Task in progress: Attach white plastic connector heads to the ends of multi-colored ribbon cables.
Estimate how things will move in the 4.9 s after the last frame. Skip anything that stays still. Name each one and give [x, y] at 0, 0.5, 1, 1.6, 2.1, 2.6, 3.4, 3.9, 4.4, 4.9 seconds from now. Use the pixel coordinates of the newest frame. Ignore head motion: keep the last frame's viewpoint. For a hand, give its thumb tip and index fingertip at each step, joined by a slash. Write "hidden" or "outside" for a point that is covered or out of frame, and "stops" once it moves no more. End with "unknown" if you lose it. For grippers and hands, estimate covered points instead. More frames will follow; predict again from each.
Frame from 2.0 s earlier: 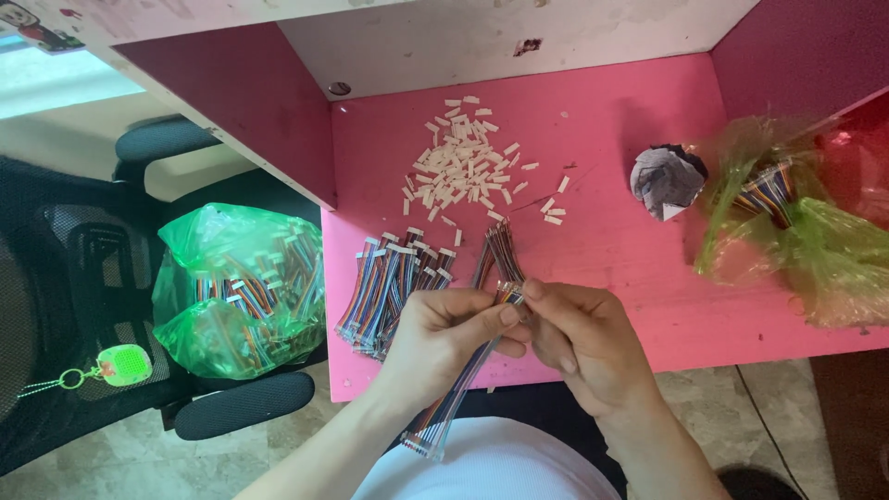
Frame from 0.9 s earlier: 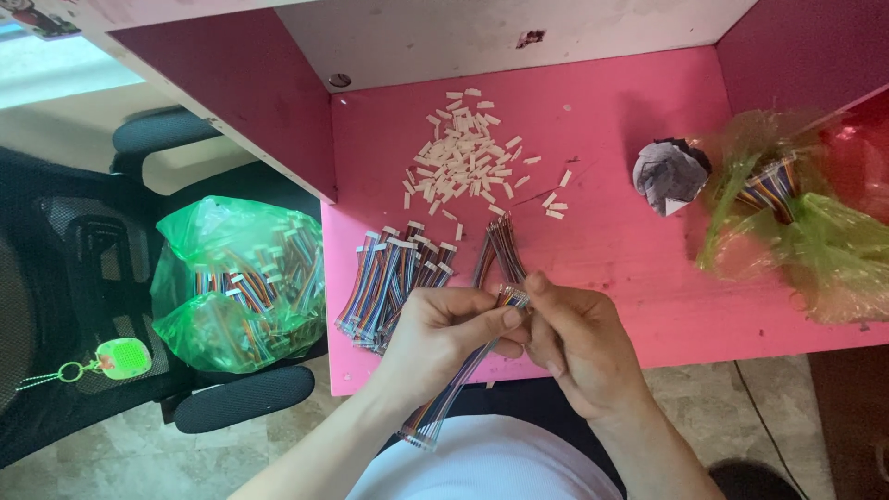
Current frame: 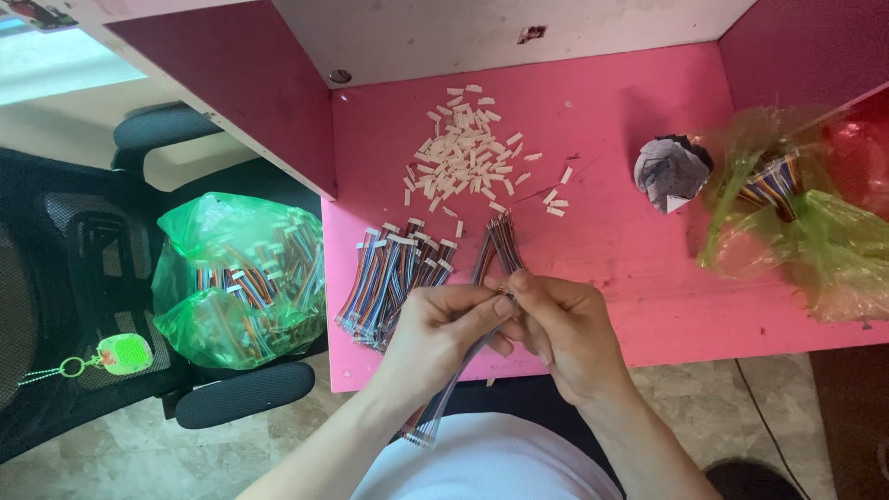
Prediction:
multi-colored ribbon cable: [460, 371] [453, 364] [459, 360] [446, 357] [446, 352] [447, 350] stops
white plastic connector head: hidden [516, 299] [514, 313] [520, 333] [526, 332] [527, 330] [531, 329] [528, 325] [531, 332] [527, 326]
left hand: [505, 301]/[522, 315] [493, 330]/[504, 338] [503, 335]/[516, 338] [499, 346]/[503, 355] [505, 341]/[508, 352] stops
right hand: [529, 279]/[501, 296] [534, 305]/[516, 287] [532, 318]/[511, 306] [536, 327]/[521, 327] [545, 329]/[520, 321] [545, 328]/[525, 318] [550, 324]/[529, 315] [547, 322]/[526, 318] [549, 330]/[528, 324] [543, 325]/[527, 317]

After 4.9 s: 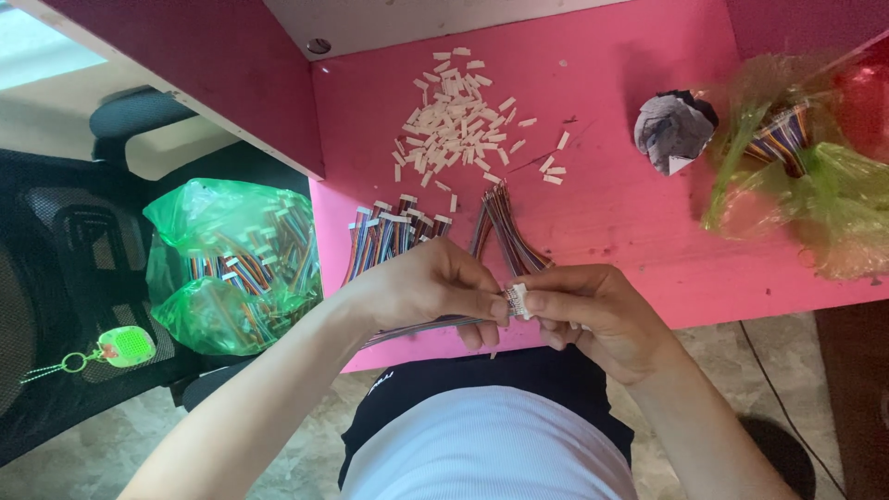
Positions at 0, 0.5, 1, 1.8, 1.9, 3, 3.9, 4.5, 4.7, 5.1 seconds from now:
multi-colored ribbon cable: [436, 322] [433, 321] [434, 321] [435, 321] [436, 321] [436, 316] [455, 317] [457, 313] [469, 314] [484, 306]
right hand: [538, 298]/[522, 290] [538, 302]/[522, 296] [534, 303]/[520, 292] [541, 301]/[523, 293] [543, 303]/[524, 294] [536, 301]/[520, 293] [523, 308]/[517, 297] [525, 300]/[518, 292] stops

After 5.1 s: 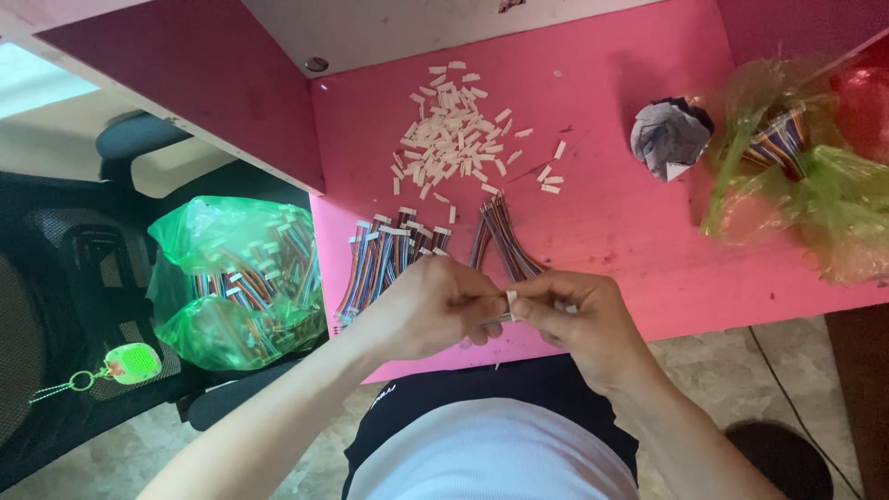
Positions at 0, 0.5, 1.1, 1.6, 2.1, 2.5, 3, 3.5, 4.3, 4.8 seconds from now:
multi-colored ribbon cable: [479, 319] [475, 298] hidden hidden hidden hidden hidden hidden hidden hidden
multi-colored ribbon cable: [481, 244] [481, 244] [481, 244] [530, 229] [485, 213] [429, 250] hidden hidden [427, 326] [405, 365]
left hand: [495, 308]/[495, 322] [500, 303]/[493, 299] [453, 280]/[434, 268] [425, 208]/[409, 199] [490, 296]/[484, 255] [487, 266]/[501, 268] [515, 296]/[523, 304] [515, 292]/[524, 303] [494, 275]/[509, 283] [483, 302]/[494, 309]
right hand: [519, 309]/[511, 297] [520, 290]/[512, 284] [510, 300]/[517, 297] [530, 276]/[541, 281] [514, 285]/[507, 306] [496, 336]/[494, 345] [528, 261]/[516, 287] [538, 255]/[531, 292] [545, 275]/[521, 264] [536, 294]/[513, 271]

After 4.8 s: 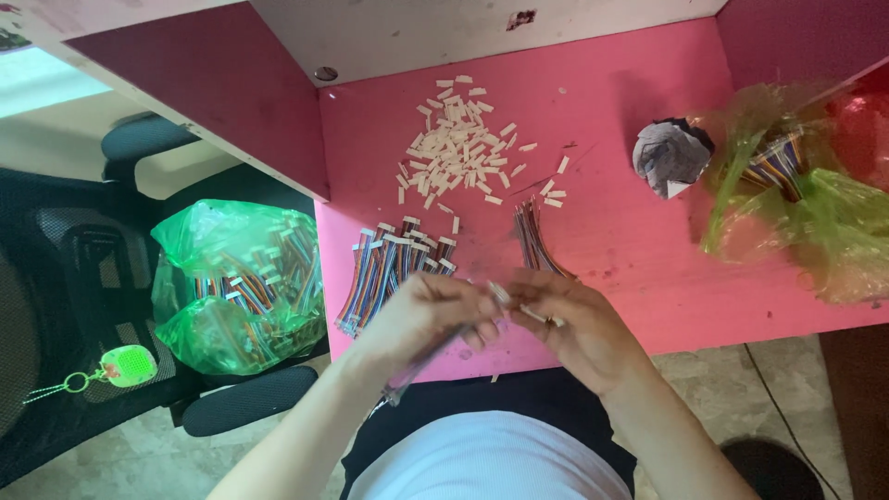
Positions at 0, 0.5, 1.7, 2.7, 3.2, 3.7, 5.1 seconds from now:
multi-colored ribbon cable: [438, 347] [398, 335] [423, 351] [423, 342] [425, 341] [429, 343] [481, 322]
left hand: [484, 307]/[494, 314] [434, 283]/[445, 291] [486, 336]/[489, 347] [496, 329]/[489, 343] [499, 331]/[490, 349] [498, 328]/[491, 342] [489, 314]/[487, 327]
right hand: [536, 300]/[513, 277] [484, 278]/[482, 267] [531, 321]/[512, 313] [532, 314]/[518, 307] [530, 324]/[518, 315] [519, 318]/[515, 311] [511, 319]/[504, 307]

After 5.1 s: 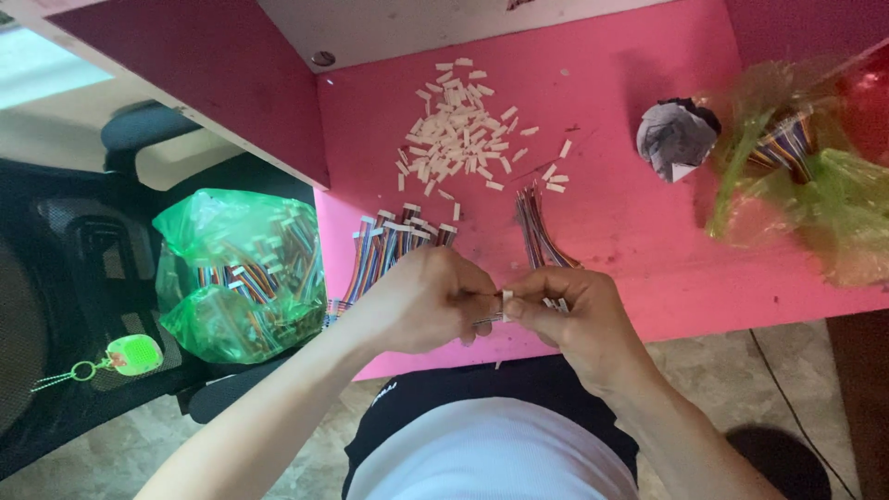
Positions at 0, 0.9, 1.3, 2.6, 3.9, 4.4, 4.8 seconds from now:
multi-colored ribbon cable: [479, 314] [485, 308] [454, 302] hidden hidden hidden hidden
multi-colored ribbon cable: [529, 237] [529, 237] [529, 237] [507, 234] [469, 341] [467, 345] [474, 334]
white plastic connector head: [507, 303] [507, 301] [491, 294] hidden hidden hidden hidden
left hand: [489, 306]/[487, 318] [489, 302]/[486, 303] [471, 292]/[476, 295] [517, 300]/[532, 306] [514, 298]/[524, 301] [516, 303]/[524, 310] [510, 291]/[523, 300]
right hand: [512, 310]/[505, 298] [518, 303]/[511, 296] [519, 298]/[515, 302] [523, 307]/[519, 322] [555, 263]/[558, 307] [561, 266]/[546, 305] [551, 269]/[528, 284]

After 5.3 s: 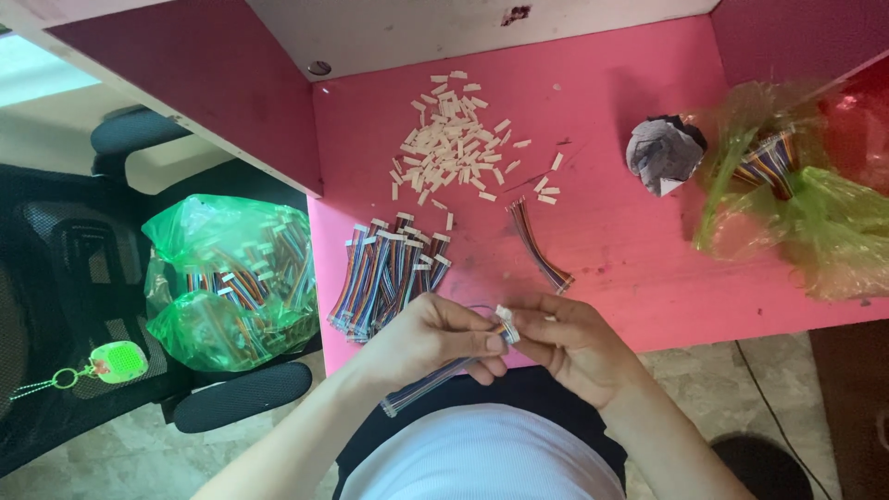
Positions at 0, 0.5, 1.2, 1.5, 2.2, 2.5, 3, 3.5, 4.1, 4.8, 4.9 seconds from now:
multi-colored ribbon cable: [444, 372] [445, 377] [435, 361] [434, 352] [430, 351] [434, 354] [438, 351] [472, 315] [429, 313] hidden hidden
multi-colored ribbon cable: [535, 250] [535, 250] [535, 250] [535, 250] [535, 250] [535, 250] [535, 250] [535, 250] [537, 248] [492, 264] [475, 251]
white plastic connector head: [503, 314] [509, 332] [519, 332] [520, 329] [515, 321] [516, 321] [515, 303] [511, 308] [443, 259] hidden hidden
left hand: [493, 337]/[503, 344] [504, 349]/[512, 362] [496, 342]/[498, 354] [493, 336]/[497, 349] [496, 335]/[498, 345] [500, 340]/[494, 347] [497, 318]/[500, 334] [495, 319]/[483, 337] [423, 266]/[422, 262] [492, 276]/[505, 286] [489, 288]/[492, 291]
right hand: [528, 316]/[508, 302] [527, 334]/[503, 325] [537, 328]/[517, 318] [539, 325]/[518, 317] [529, 323]/[518, 314] [527, 319]/[519, 314] [522, 308]/[516, 301] [517, 310]/[513, 303] [555, 280]/[565, 277] [516, 307]/[488, 311] [519, 304]/[500, 317]

